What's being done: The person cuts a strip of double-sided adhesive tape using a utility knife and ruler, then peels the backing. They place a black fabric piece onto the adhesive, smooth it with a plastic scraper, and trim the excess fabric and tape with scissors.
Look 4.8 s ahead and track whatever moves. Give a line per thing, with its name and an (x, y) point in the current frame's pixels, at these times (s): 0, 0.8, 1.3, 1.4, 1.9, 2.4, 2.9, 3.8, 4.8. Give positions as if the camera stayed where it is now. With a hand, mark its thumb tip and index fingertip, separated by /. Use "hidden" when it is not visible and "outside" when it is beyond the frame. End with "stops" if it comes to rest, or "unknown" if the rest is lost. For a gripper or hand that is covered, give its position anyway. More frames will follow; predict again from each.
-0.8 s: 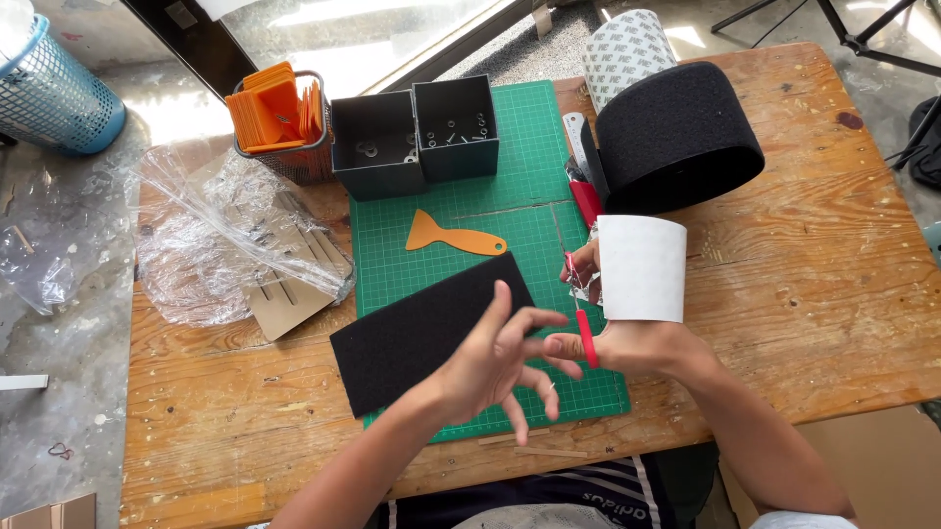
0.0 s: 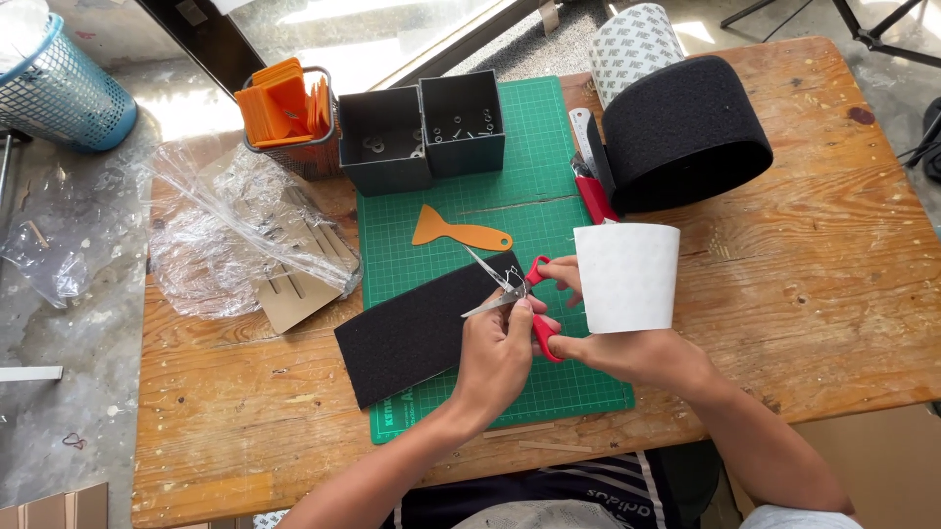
red-handled scissors: (525, 292) (508, 285) (539, 302) (538, 303) (534, 300) (519, 285) (524, 283) (516, 272) (517, 273)
white 3M backing paper sheet: (628, 276) (655, 249) (644, 254) (639, 260) (630, 266) (648, 251) (650, 258) (633, 267) (681, 313)
thin tape offcut: (509, 276) (504, 271) (546, 291) (549, 287) (552, 284) (555, 281) (558, 279) hidden (501, 217)
left hand: (524, 302)/(548, 311) (508, 299)/(535, 315) (538, 314)/(551, 337) (538, 312)/(550, 336) (533, 310)/(543, 334) (520, 297)/(545, 309) (540, 311)/(552, 298) (535, 306)/(544, 282) (534, 306)/(542, 279)
right hand: (541, 351)/(534, 267) (570, 300)/(559, 261) (555, 285)/(552, 286) (560, 279)/(557, 283) (587, 265)/(576, 278) (587, 253)/(592, 231) (570, 274)/(560, 266) (598, 253)/(597, 268) (652, 333)/(636, 327)

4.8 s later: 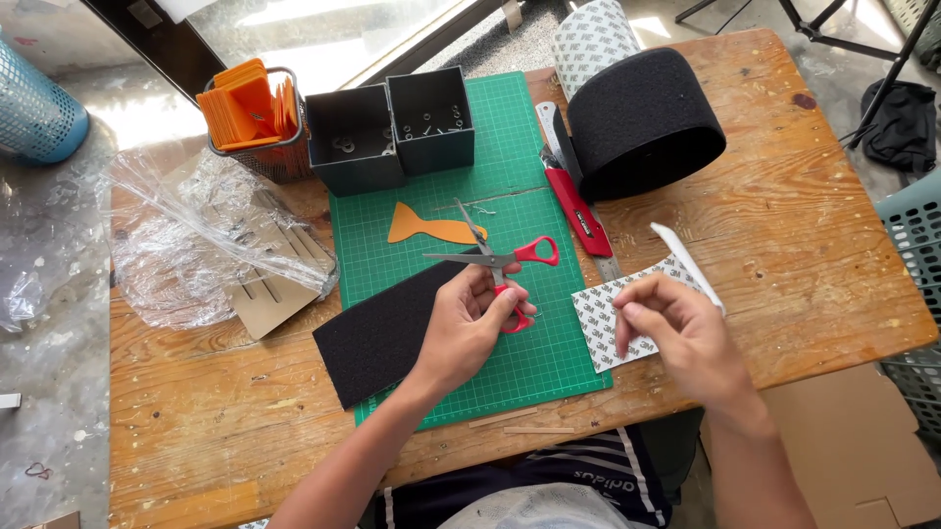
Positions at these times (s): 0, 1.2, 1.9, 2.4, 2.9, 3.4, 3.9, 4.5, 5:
red-handled scissors: (497, 262) (502, 157) (483, 155) (483, 155) (483, 155) (488, 129) (501, 154) (591, 186) (556, 179)
black fabric piece with 3M backing: (394, 332) (394, 332) (457, 301) (373, 287) (399, 143) (326, 136) (341, 138) (382, 136) (457, 147)
white 3M backing paper sheet: (654, 291) (689, 301) stops
left hand: (515, 294)/(521, 267) (476, 270)/(474, 243) (432, 258)/(442, 239) (377, 235)/(395, 213) (467, 266)/(488, 258) (453, 249)/(467, 261) (459, 255)/(473, 267) (472, 269)/(480, 286) (475, 296)/(477, 278)
right hand: (628, 313)/(613, 308) (485, 189)/(524, 186) (495, 240)/(496, 247) (478, 303)/(472, 311) (507, 199)/(494, 220) (485, 170)/(500, 171) (497, 196)/(521, 190) (603, 252)/(559, 199) (521, 237)/(532, 215)

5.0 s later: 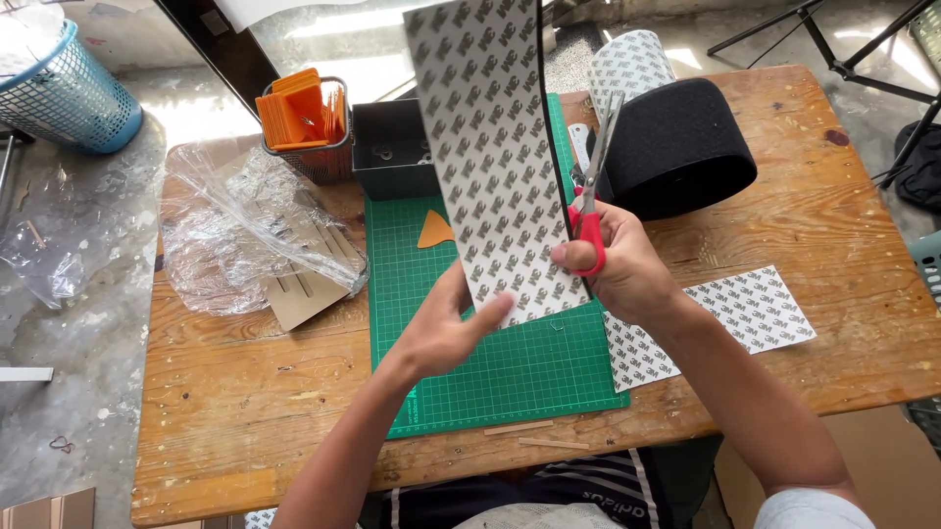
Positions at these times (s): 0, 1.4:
red-handled scissors: (590, 198) (593, 230)
black fabric piece with 3M backing: (497, 162) (488, 306)
left hand: (508, 304)/(509, 287) (539, 345)/(559, 376)
right hand: (551, 252)/(562, 231) (553, 286)/(588, 268)

